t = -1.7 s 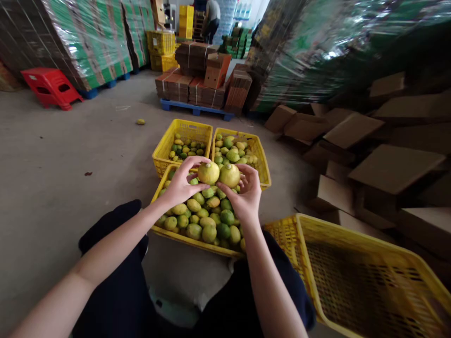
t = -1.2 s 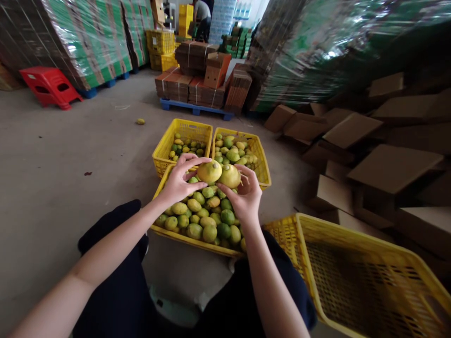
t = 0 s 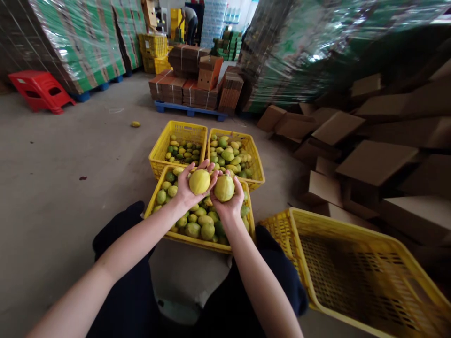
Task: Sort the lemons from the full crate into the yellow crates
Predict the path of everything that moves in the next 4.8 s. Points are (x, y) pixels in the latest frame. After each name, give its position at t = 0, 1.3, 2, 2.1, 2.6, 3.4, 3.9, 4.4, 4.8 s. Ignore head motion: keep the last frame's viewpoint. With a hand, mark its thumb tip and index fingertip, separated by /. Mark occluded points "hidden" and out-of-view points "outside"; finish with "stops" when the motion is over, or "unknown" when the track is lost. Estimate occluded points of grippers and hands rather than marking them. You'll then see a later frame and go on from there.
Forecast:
left hand: (197, 162)/(206, 160) (208, 165)/(209, 170) (208, 167)/(208, 169) (208, 167)/(208, 169) (208, 168)/(208, 169) (210, 158)/(208, 172) (208, 157)/(205, 172) (212, 163)/(205, 173) (201, 167)/(206, 163)
right hand: (232, 175)/(228, 172) (234, 178)/(231, 178) (233, 177)/(231, 178) (233, 178)/(231, 178) (231, 179)/(231, 178) (233, 175)/(232, 180) (232, 175)/(234, 182) (234, 175)/(233, 183) (231, 174)/(229, 172)

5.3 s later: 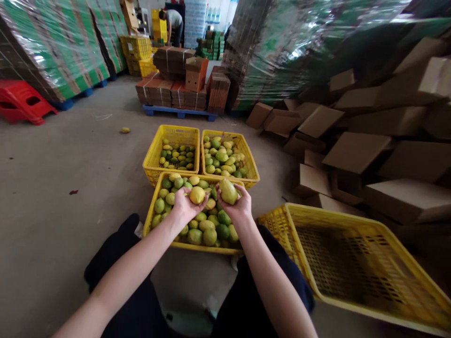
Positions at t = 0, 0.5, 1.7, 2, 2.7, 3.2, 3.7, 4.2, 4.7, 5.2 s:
yellow lemon: (197, 195) (190, 194) (185, 139) hidden hidden hidden hidden hidden hidden hidden
yellow-green lemon: (228, 192) (236, 198) (240, 210) (209, 234) hidden hidden hidden hidden hidden hidden
large light green lemon: (224, 217) (224, 217) (224, 217) (224, 217) (224, 217) (223, 217) (209, 201) (206, 192) (192, 179) (189, 180)
left hand: (192, 189)/(198, 185) (186, 190)/(187, 185) (177, 152)/(188, 155) (179, 216)/(178, 209) (172, 208)/(170, 203) (178, 214)/(176, 206) (200, 205)/(199, 197) (210, 201)/(210, 188) (199, 186)/(195, 174) (189, 174)/(196, 182)
right hand: (232, 184)/(229, 181) (238, 192)/(237, 189) (241, 199)/(239, 196) (207, 222)/(204, 223) (230, 197)/(232, 196) (219, 218)/(225, 214) (205, 210)/(210, 192) (209, 201)/(209, 181) (231, 230)/(226, 223) (223, 231)/(219, 219)

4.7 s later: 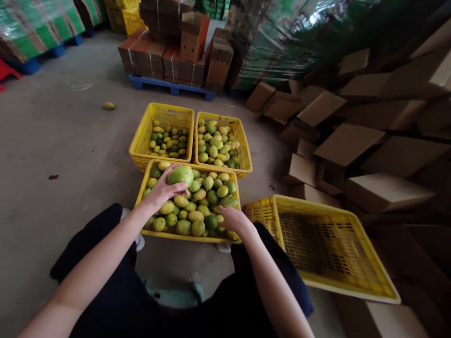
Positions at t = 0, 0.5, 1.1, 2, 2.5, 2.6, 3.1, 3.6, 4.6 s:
large light green lemon: (180, 177) (178, 176) (192, 172) (191, 176) (191, 176) (191, 176) (191, 177) (191, 177) (181, 180)
dark green lemon: (211, 223) (208, 215) (221, 183) stops
left hand: (188, 185)/(185, 169) (178, 170)/(186, 177) (197, 186)/(191, 160) (198, 191)/(193, 161) (199, 191)/(194, 162) (198, 191)/(194, 161) (198, 192)/(195, 162) (198, 192)/(195, 162) (179, 164)/(186, 168)
right hand: (220, 222)/(216, 214) (212, 221)/(209, 209) (210, 188)/(219, 173) (205, 189)/(213, 171) (205, 190)/(213, 171) (205, 190)/(213, 171) (204, 190)/(213, 171) (203, 190)/(212, 172) (226, 168)/(215, 177)

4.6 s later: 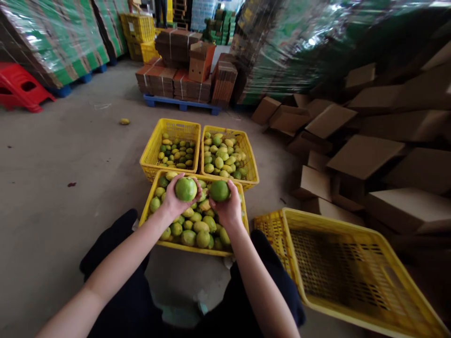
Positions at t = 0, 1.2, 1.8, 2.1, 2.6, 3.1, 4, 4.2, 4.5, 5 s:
large light green lemon: (186, 189) (204, 194) (195, 199) (198, 195) (204, 191) (209, 192) (213, 192) (212, 193) (206, 195) (212, 193)
dark green lemon: (219, 192) (185, 187) (177, 188) (177, 190) (184, 180) (179, 185) (178, 190) (177, 186) (184, 176) (188, 177)
left hand: (184, 174)/(191, 178) (177, 169)/(190, 178) (173, 167)/(181, 179) (174, 170)/(181, 180) (177, 174)/(186, 168) (179, 174)/(185, 173) (179, 175)/(182, 179) (174, 176)/(179, 173) (177, 173)/(187, 168) (181, 172)/(197, 172)
right hand: (228, 178)/(218, 186) (196, 199)/(205, 179) (187, 206)/(193, 183) (186, 201)/(197, 184) (200, 188)/(206, 186) (211, 187)/(210, 186) (217, 183)/(214, 185) (217, 183)/(211, 186) (210, 181)/(204, 187) (216, 182)/(204, 186)

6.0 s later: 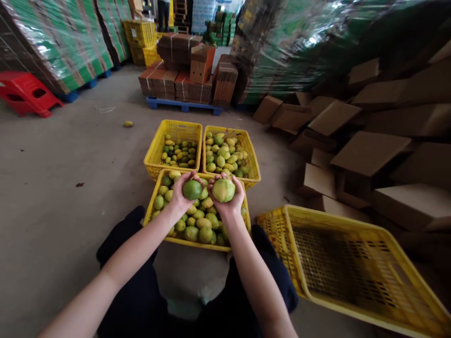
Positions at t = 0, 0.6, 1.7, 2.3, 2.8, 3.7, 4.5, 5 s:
large light green lemon: (223, 191) (216, 191) (254, 186) (188, 217) (222, 180) hidden hidden hidden
large blotchy yellow lemon: hidden hidden hidden hidden hidden (207, 202) (203, 206) (187, 182)
right hand: (231, 175)/(226, 176) (221, 180)/(221, 177) (261, 182)/(262, 174) (188, 206)/(185, 204) (229, 164)/(224, 163) (213, 193)/(213, 193) (204, 207)/(209, 204) (185, 186)/(194, 189)

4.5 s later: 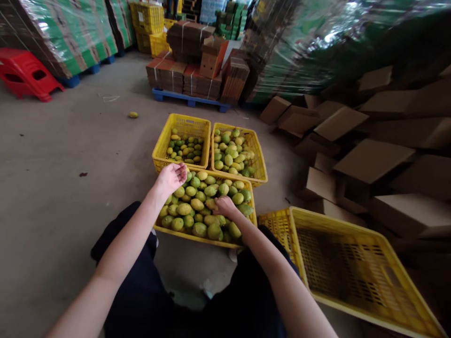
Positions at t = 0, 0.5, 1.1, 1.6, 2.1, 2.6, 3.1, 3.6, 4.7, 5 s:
large blotchy yellow lemon: (211, 204) (202, 180) (177, 178) (176, 176) (183, 177) (193, 184) (191, 182) (207, 189) (207, 195) (235, 198)
large green lemon: hidden hidden hidden (208, 216) (224, 187) (225, 185) (230, 192) (236, 201) (214, 185) (209, 182)
left hand: (179, 168)/(180, 162) (189, 175)/(196, 172) (167, 166)/(176, 164) (167, 167)/(174, 164) (174, 168)/(184, 164) (190, 175)/(198, 171) (187, 166)/(195, 168) (204, 171)/(213, 173) (207, 179)/(211, 182) (200, 170)/(211, 171)
right hand: (212, 205)/(217, 203) (200, 185)/(209, 188) (200, 199)/(202, 197) (194, 210)/(202, 209) (227, 177)/(220, 181) (233, 182)/(226, 180) (234, 192)/(222, 181) (247, 182)/(231, 192) (200, 200)/(207, 186) (219, 202)/(230, 185)

